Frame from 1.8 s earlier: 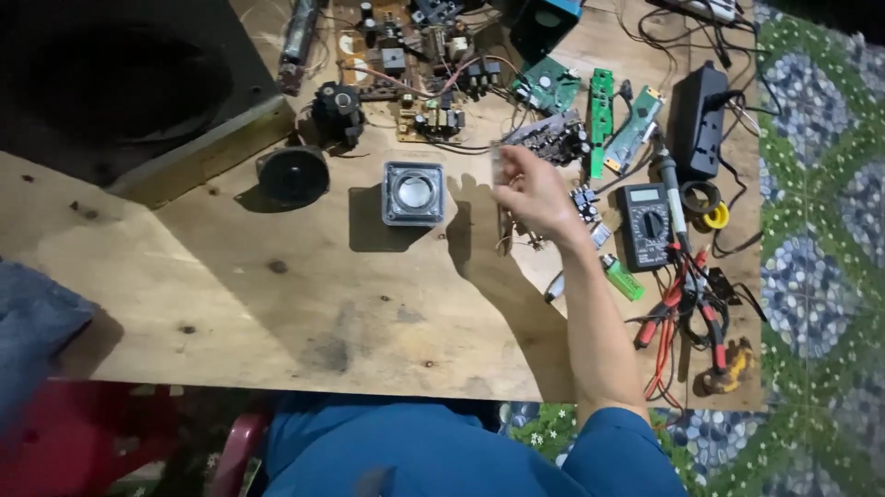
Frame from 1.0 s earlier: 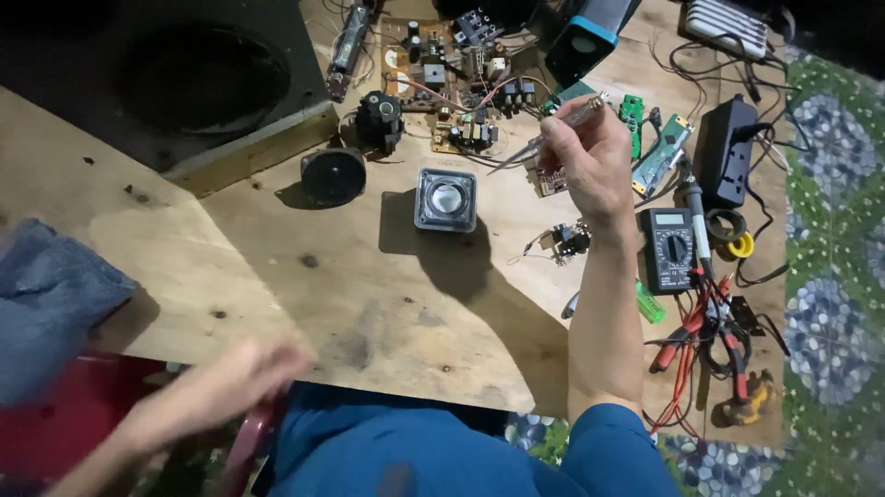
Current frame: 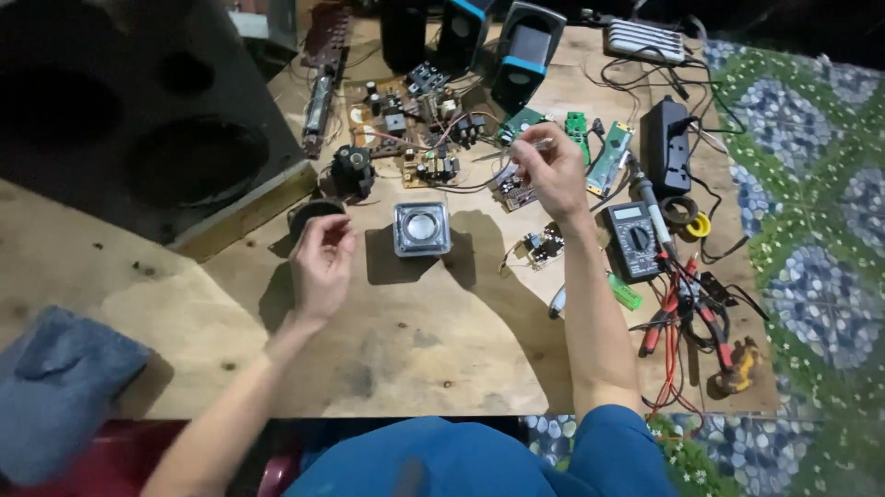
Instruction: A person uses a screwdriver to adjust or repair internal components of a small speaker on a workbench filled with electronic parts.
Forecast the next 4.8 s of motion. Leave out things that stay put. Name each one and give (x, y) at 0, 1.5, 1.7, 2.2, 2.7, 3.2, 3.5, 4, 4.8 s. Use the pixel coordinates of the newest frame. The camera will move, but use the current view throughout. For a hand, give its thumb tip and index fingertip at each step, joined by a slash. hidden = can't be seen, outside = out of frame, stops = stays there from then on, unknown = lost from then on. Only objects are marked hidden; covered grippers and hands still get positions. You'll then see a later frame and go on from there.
clear-handled screwdriver: (520, 159) (468, 184) (462, 187) (453, 186) (438, 179) (441, 175) (442, 176) (441, 177) (411, 186)
left hand: (353, 228)/(348, 217) (419, 270)/(378, 207) (431, 274)/(380, 190) (425, 267)/(384, 183) (425, 262)/(393, 187) (422, 261)/(389, 185) (422, 261)/(389, 185) (423, 262)/(390, 186) (428, 265)/(396, 189)
right hand: (514, 141)/(518, 138) (473, 163)/(468, 173) (465, 166)/(463, 174) (452, 168)/(450, 171) (441, 165)/(437, 154) (452, 164)/(450, 138) (453, 151)/(453, 142) (456, 156)/(449, 135) (426, 171)/(423, 151)

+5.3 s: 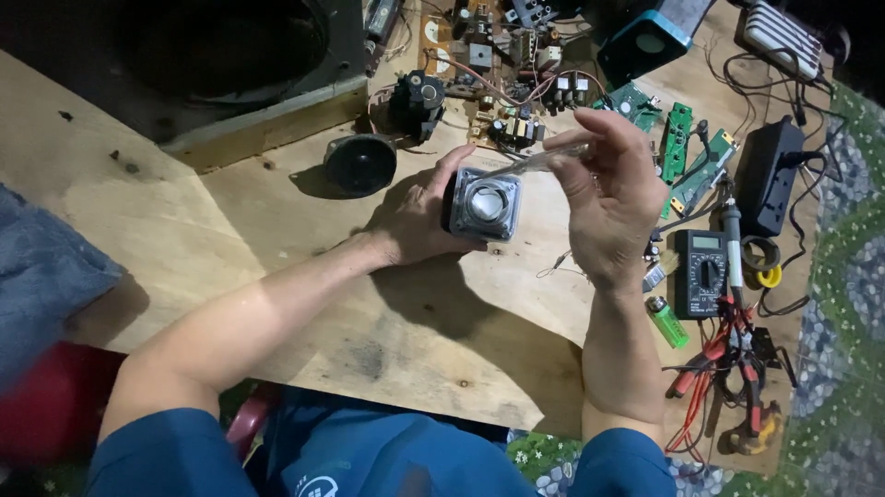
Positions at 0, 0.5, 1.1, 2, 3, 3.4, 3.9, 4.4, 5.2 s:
clear-handled screwdriver: (534, 163) (522, 141) (519, 154) (510, 169) (520, 169) (518, 170) (524, 161) (549, 150) (550, 141)
small cube speaker with clear front: (485, 203) (488, 203) (489, 202) (484, 204) (485, 203) (486, 205) (487, 203) (502, 194) (500, 190)
left hand: (492, 251)/(477, 147) (490, 246)/(476, 143) (491, 252)/(474, 144) (493, 250)/(483, 142) (491, 248)/(483, 139) (492, 249)/(483, 141) (487, 247)/(483, 140) (504, 245)/(498, 132) (503, 234)/(497, 126)
right hand: (554, 150)/(576, 112) (525, 118)/(540, 89) (524, 135)/(532, 100) (528, 140)/(533, 112) (537, 147)/(547, 119) (524, 164)/(528, 119) (531, 157)/(539, 111) (554, 128)/(569, 92) (565, 132)/(583, 81)

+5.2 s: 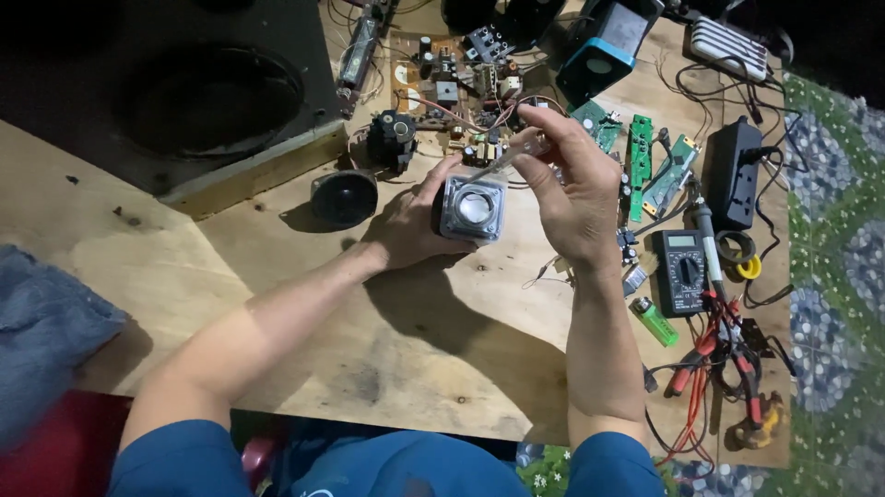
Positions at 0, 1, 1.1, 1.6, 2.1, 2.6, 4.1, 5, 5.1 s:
clear-handled screwdriver: (503, 159) (530, 193) (530, 193) (530, 199) (532, 199) (528, 191) (491, 197) (478, 204) (479, 207)
right hand: (516, 150)/(525, 105) (540, 169)/(537, 152) (539, 170)/(538, 154) (535, 176)/(538, 157) (535, 171)/(534, 150) (529, 170)/(535, 142) (499, 179)/(513, 136) (484, 186)/(490, 167) (477, 197)/(486, 162)

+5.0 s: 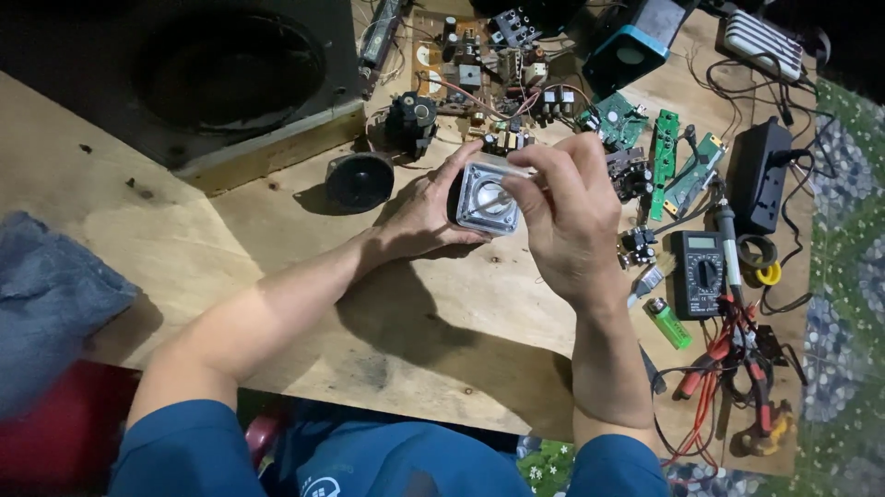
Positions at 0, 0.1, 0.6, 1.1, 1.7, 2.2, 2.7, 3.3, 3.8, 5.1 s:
clear-handled screwdriver: (503, 193) (505, 196) (507, 192) (501, 191) (499, 185) (498, 189) (499, 188) (499, 185) (497, 185) (534, 237)
left hand: (491, 245)/(485, 140) (492, 242)/(485, 139) (490, 244)/(482, 140) (491, 244)/(485, 137) (489, 245)/(484, 138) (492, 247)/(486, 140) (489, 245)/(482, 139) (491, 244)/(484, 137) (491, 243)/(482, 138) (475, 213)/(473, 212)
right hand: (511, 175)/(518, 155) (504, 185)/(516, 149) (507, 185)/(524, 156) (509, 163)/(519, 132) (502, 163)/(519, 125) (501, 168)/(509, 138) (506, 168)/(517, 131) (513, 160)/(514, 121) (517, 158)/(517, 115) (541, 187)/(542, 176)

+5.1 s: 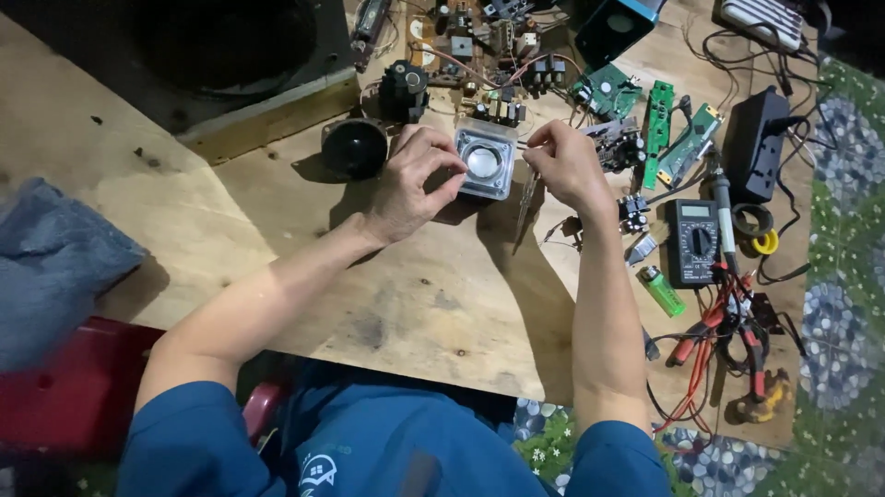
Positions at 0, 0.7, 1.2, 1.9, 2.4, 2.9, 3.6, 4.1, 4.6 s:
clear-handled screwdriver: (526, 204) (502, 218) stops
left hand: (462, 173)/(460, 170) (470, 166)/(456, 169) (488, 251)/(481, 246) (481, 239)/(475, 227) (489, 202)/(462, 111) stops
right hand: (531, 154)/(533, 143) (518, 171)/(520, 168) (498, 189)/(507, 192) (499, 184)/(511, 193) (500, 184)/(504, 185) stops

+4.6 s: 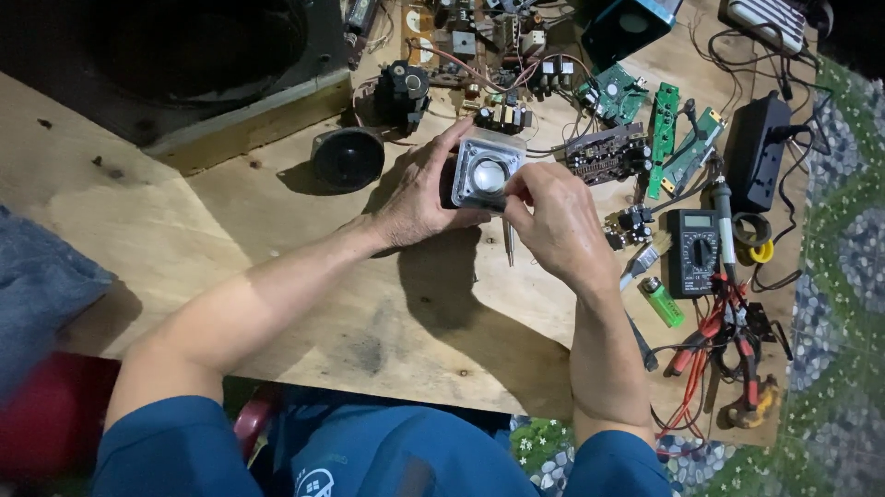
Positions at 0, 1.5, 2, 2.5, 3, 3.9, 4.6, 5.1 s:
left hand: (500, 226)/(476, 118) (491, 223)/(472, 118) (485, 222)/(473, 119) stops
right hand: (507, 201)/(511, 200) (521, 154)/(523, 152) (519, 160)/(517, 155) stops

